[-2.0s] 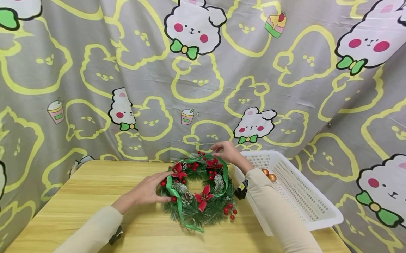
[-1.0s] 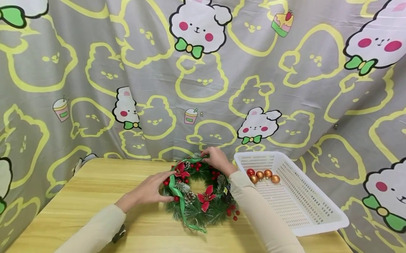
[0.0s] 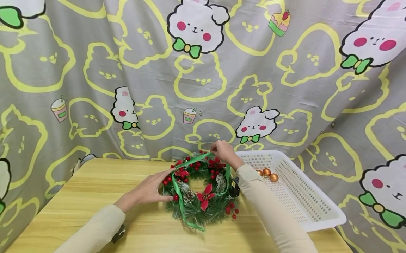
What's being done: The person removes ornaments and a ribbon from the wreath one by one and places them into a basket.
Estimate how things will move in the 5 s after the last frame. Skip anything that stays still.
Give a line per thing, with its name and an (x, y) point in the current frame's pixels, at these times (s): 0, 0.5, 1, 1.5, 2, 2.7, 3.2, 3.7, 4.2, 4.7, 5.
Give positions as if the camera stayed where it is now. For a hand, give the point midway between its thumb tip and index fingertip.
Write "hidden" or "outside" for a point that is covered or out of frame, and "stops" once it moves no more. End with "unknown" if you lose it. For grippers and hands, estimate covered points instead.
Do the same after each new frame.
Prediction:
green ribbon: (195, 160) (200, 160) (203, 156) (207, 155) (214, 156) (230, 162) (243, 161) (256, 160) (272, 163) (295, 142) (307, 148)
right hand: (211, 153) (220, 152) (220, 146) (228, 138) (236, 142) (259, 137) (276, 135) (288, 133) (305, 129) (329, 125) (340, 125)

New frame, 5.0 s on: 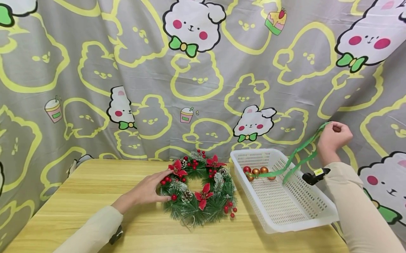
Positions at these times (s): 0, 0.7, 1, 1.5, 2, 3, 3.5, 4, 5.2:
green ribbon: (303, 146) (286, 163) (265, 164) (252, 170) (258, 174) hidden hidden (268, 185) (265, 186)
right hand: (336, 123) (292, 130) (270, 137) (247, 145) (255, 151) unknown

